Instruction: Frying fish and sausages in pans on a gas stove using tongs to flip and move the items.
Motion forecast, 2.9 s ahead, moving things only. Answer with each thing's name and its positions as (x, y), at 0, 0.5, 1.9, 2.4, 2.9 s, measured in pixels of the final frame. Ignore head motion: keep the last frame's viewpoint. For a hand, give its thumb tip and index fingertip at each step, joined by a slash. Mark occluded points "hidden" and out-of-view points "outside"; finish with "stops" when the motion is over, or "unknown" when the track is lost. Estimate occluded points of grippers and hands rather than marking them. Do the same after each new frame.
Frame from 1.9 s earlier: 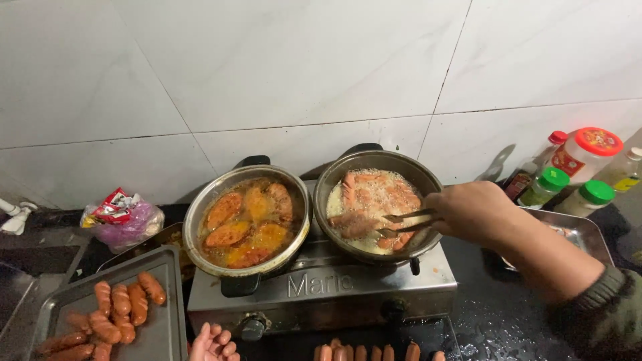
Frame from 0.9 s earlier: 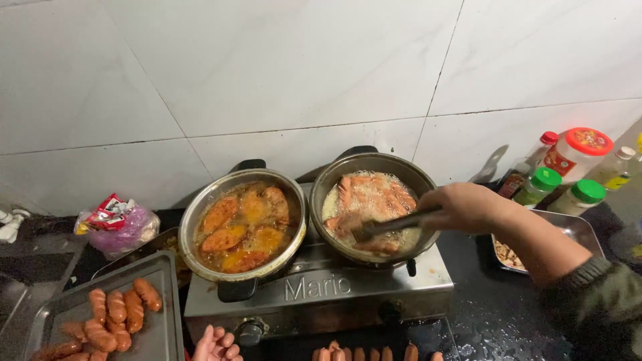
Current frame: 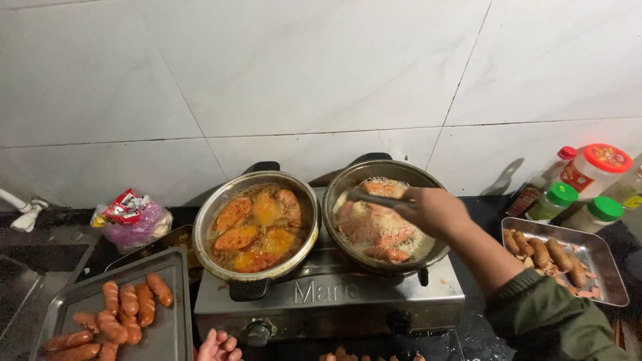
metal tongs: (385, 202) (413, 205) (407, 205) (400, 198) (387, 201)
right hand: (394, 207)/(401, 210) (427, 210)/(435, 218) (418, 213)/(432, 213) (409, 205)/(423, 209) (397, 209)/(408, 205)

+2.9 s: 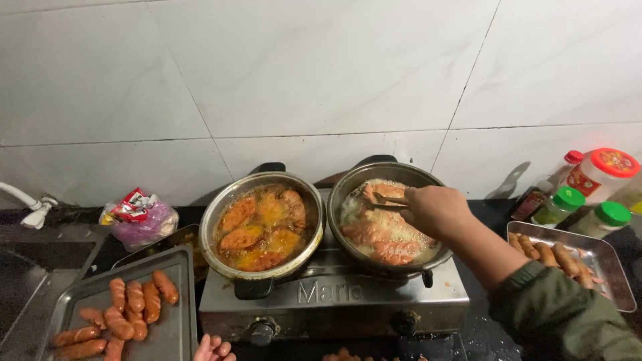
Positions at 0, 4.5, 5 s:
metal tongs: (393, 203) (404, 199) (430, 193)
right hand: (403, 211)/(413, 208) (416, 208)/(425, 204) (458, 217)/(456, 214)

